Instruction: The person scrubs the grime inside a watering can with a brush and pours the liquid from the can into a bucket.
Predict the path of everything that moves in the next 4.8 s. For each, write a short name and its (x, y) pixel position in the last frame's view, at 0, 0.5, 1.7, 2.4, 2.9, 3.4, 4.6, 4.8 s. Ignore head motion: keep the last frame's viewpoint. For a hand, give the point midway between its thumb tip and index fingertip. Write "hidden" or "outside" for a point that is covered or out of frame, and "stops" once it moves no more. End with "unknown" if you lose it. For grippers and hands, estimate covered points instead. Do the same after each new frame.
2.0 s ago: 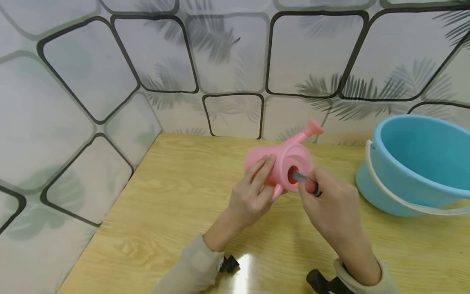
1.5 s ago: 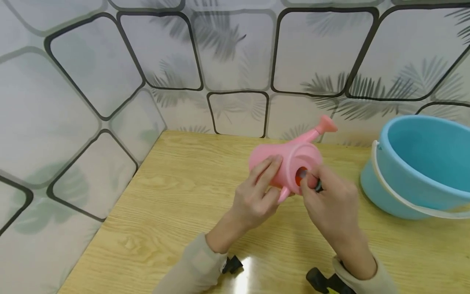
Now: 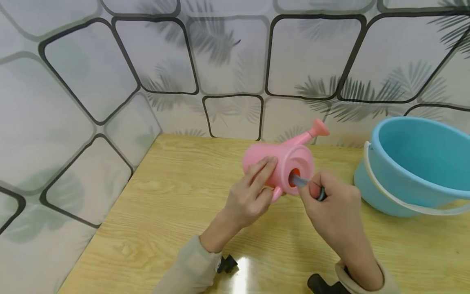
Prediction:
pink watering can: (280, 163) (282, 165) (275, 162) (271, 161) (271, 161) (275, 163) (265, 156) (266, 157)
blue scrub brush: (301, 181) (304, 184) (294, 173) (288, 184) (288, 182) (296, 176) (288, 170) (288, 171)
left hand: (271, 189) (275, 193) (270, 188) (264, 184) (263, 184) (268, 186) (261, 184) (260, 184)
right hand: (311, 189) (314, 191) (294, 178) (292, 188) (290, 184) (309, 180) (299, 174) (297, 176)

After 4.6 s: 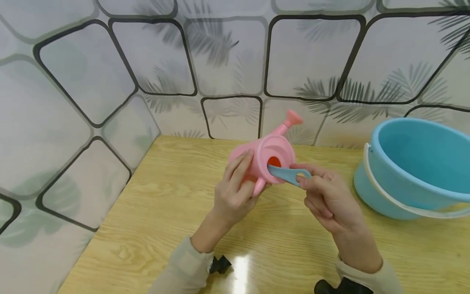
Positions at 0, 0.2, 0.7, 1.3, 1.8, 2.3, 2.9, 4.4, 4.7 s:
pink watering can: (264, 159) (264, 160) (264, 159) (277, 161) (278, 161) (285, 167) (287, 171) (273, 166) (276, 166)
blue scrub brush: (286, 174) (287, 175) (288, 173) (293, 169) (300, 170) (306, 171) (302, 176) (292, 172) (293, 170)
left hand: (259, 187) (258, 187) (263, 188) (269, 187) (270, 190) (274, 193) (275, 196) (266, 189) (269, 189)

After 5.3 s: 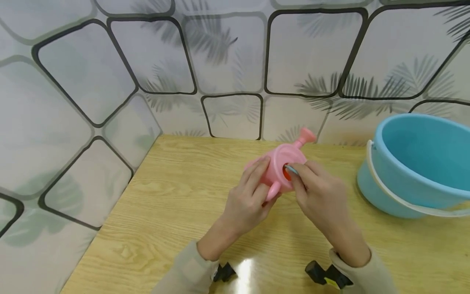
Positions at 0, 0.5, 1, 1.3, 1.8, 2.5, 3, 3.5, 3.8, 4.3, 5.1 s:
blue scrub brush: (292, 170) (300, 168) (300, 169) (299, 169) (298, 172) (298, 171) (300, 174) (298, 173) (302, 174) (299, 173) (303, 175)
right hand: (290, 170) (296, 171) (296, 171) (295, 171) (308, 182) (309, 182) (313, 188) (309, 183) (316, 180) (310, 185) (307, 188)

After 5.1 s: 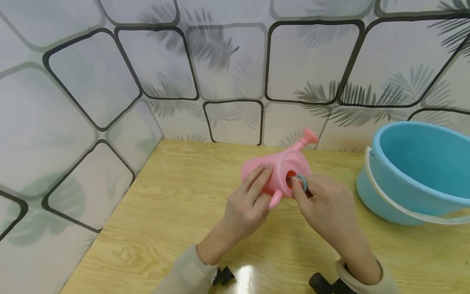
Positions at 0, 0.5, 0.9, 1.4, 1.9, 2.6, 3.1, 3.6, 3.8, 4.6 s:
pink watering can: (278, 171) (274, 169) (275, 168) (273, 167) (282, 170) (277, 168) (274, 166) (277, 168) (276, 169) (268, 163)
right hand: (305, 192) (309, 188) (313, 193) (310, 190) (311, 191) (306, 190) (306, 191) (308, 192) (307, 193) (294, 171)

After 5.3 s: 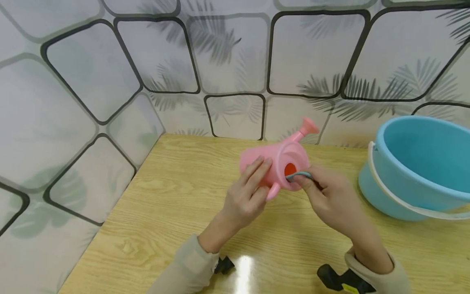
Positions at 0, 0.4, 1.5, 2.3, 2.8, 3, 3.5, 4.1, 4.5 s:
blue scrub brush: (297, 175) (296, 173) (293, 172) (297, 169) (297, 167) (298, 167) (302, 164) stops
right hand: (294, 179) (304, 178) (301, 178) (308, 177) (309, 174) (308, 172) (313, 168) (313, 168) (317, 168)

